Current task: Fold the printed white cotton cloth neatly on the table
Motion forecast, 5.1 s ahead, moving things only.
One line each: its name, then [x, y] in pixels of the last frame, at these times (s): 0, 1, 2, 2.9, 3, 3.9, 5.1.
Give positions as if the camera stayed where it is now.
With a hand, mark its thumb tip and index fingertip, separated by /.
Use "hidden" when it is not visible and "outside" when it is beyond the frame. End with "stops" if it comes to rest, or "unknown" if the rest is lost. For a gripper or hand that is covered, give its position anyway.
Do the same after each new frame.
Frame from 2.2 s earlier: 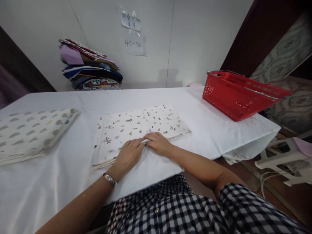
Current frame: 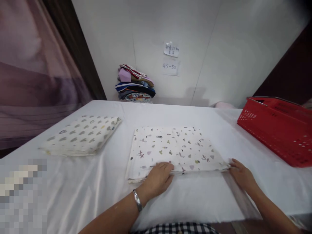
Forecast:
white cloth with small colorful prints: [173, 150] [174, 148] [196, 143] [195, 143] [195, 143] [186, 138] [181, 139]
left hand: [171, 176]/[175, 171] [142, 144]/[144, 146] [198, 154]/[197, 147] [199, 171]/[199, 158] [197, 170]/[199, 158] [188, 165]/[188, 152] [170, 148]/[171, 148]

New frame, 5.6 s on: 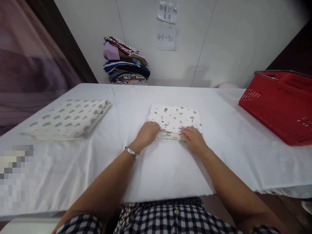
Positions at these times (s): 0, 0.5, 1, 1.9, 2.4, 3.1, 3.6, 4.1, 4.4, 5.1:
left hand: [160, 129]/[161, 132] [161, 133]/[162, 131] [162, 134]/[163, 131] [161, 131]/[160, 131] [159, 136]/[160, 134] [156, 135]/[158, 132] [155, 136]/[158, 131] [148, 130]/[150, 129] [141, 126]/[143, 128] [145, 129]/[143, 134]
right hand: [183, 133]/[180, 134] [183, 135]/[179, 135] [183, 135]/[180, 135] [182, 135]/[179, 134] [181, 139]/[178, 136] [203, 139]/[202, 134] [200, 139]/[199, 134] [197, 141]/[197, 134] [172, 136]/[169, 133] [150, 128]/[149, 130]

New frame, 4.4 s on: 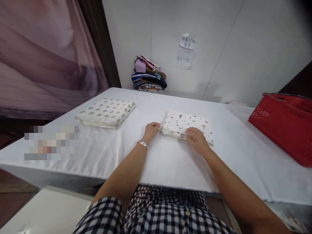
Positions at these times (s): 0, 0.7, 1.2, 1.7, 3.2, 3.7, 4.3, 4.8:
left hand: [160, 125]/[161, 127] [163, 127]/[161, 131] [164, 125]/[162, 129] [167, 130]/[166, 129] [165, 127]/[161, 131] [164, 128]/[162, 131] [165, 130]/[160, 133] [164, 128]/[160, 131]
right hand: [187, 135]/[184, 133] [167, 127]/[166, 129] [167, 127]/[165, 128] [168, 127]/[166, 127] [170, 127]/[166, 125] [168, 129]/[165, 128] [169, 128]/[165, 127] [167, 131]/[164, 128]

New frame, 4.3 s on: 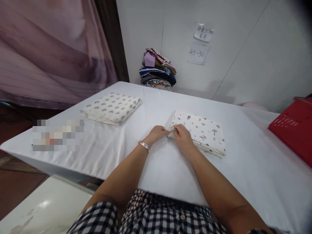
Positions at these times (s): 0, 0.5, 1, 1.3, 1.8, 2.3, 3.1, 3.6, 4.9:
left hand: [170, 132]/[165, 135] [170, 129]/[165, 132] [172, 132]/[166, 136] [173, 134]/[166, 136] [170, 131]/[165, 134] [168, 126]/[166, 133] [170, 129]/[165, 134] [169, 130]/[175, 128] [175, 133]/[176, 136]
right hand: [175, 130]/[171, 128] [172, 133]/[170, 129] [176, 130]/[173, 126] [175, 130]/[173, 126] [175, 132]/[172, 129] [173, 134]/[169, 131] [209, 148]/[205, 144] [215, 149]/[210, 146] [195, 141]/[191, 142]

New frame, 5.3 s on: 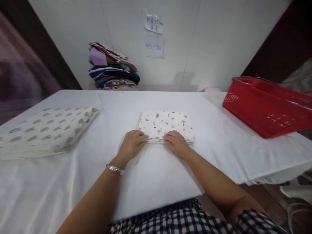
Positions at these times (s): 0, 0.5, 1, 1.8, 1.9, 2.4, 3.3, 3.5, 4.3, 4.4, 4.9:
left hand: [147, 141]/[150, 138] [146, 140]/[149, 139] [147, 140]/[150, 139] [146, 140]/[149, 139] [146, 140]/[149, 139] [146, 140]/[150, 139] [147, 140]/[150, 139] [147, 140]/[150, 139] [151, 138]/[150, 138] [155, 137]/[154, 138] [163, 138]/[163, 141]
right hand: [166, 140]/[162, 140] [184, 136]/[180, 136] [193, 141]/[189, 137] [196, 141]/[191, 141] [197, 141]/[193, 141] [194, 142]/[191, 139] [195, 141]/[192, 140] [195, 142]/[192, 141] [184, 140]/[179, 138] stops

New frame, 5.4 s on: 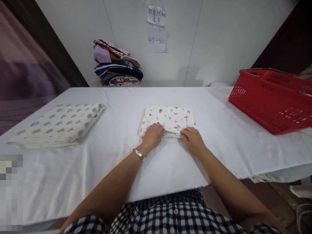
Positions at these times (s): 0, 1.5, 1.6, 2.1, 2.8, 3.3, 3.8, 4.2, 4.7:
white cloth with small colorful prints: [169, 120] [170, 123] [171, 122] [180, 123] [180, 119] stops
left hand: [164, 130]/[164, 134] [143, 125]/[140, 122] [147, 127]/[145, 126] [151, 126]/[152, 123] [152, 122]/[156, 120] [154, 121]/[158, 120] [154, 123]/[159, 122] [151, 122]/[157, 122] [156, 126]/[161, 123]
right hand: [184, 135]/[179, 134] [191, 132]/[192, 123] [194, 129]/[192, 120] [184, 123]/[181, 122] [170, 131]/[169, 133] [170, 133]/[169, 136] [171, 134]/[170, 137] stops

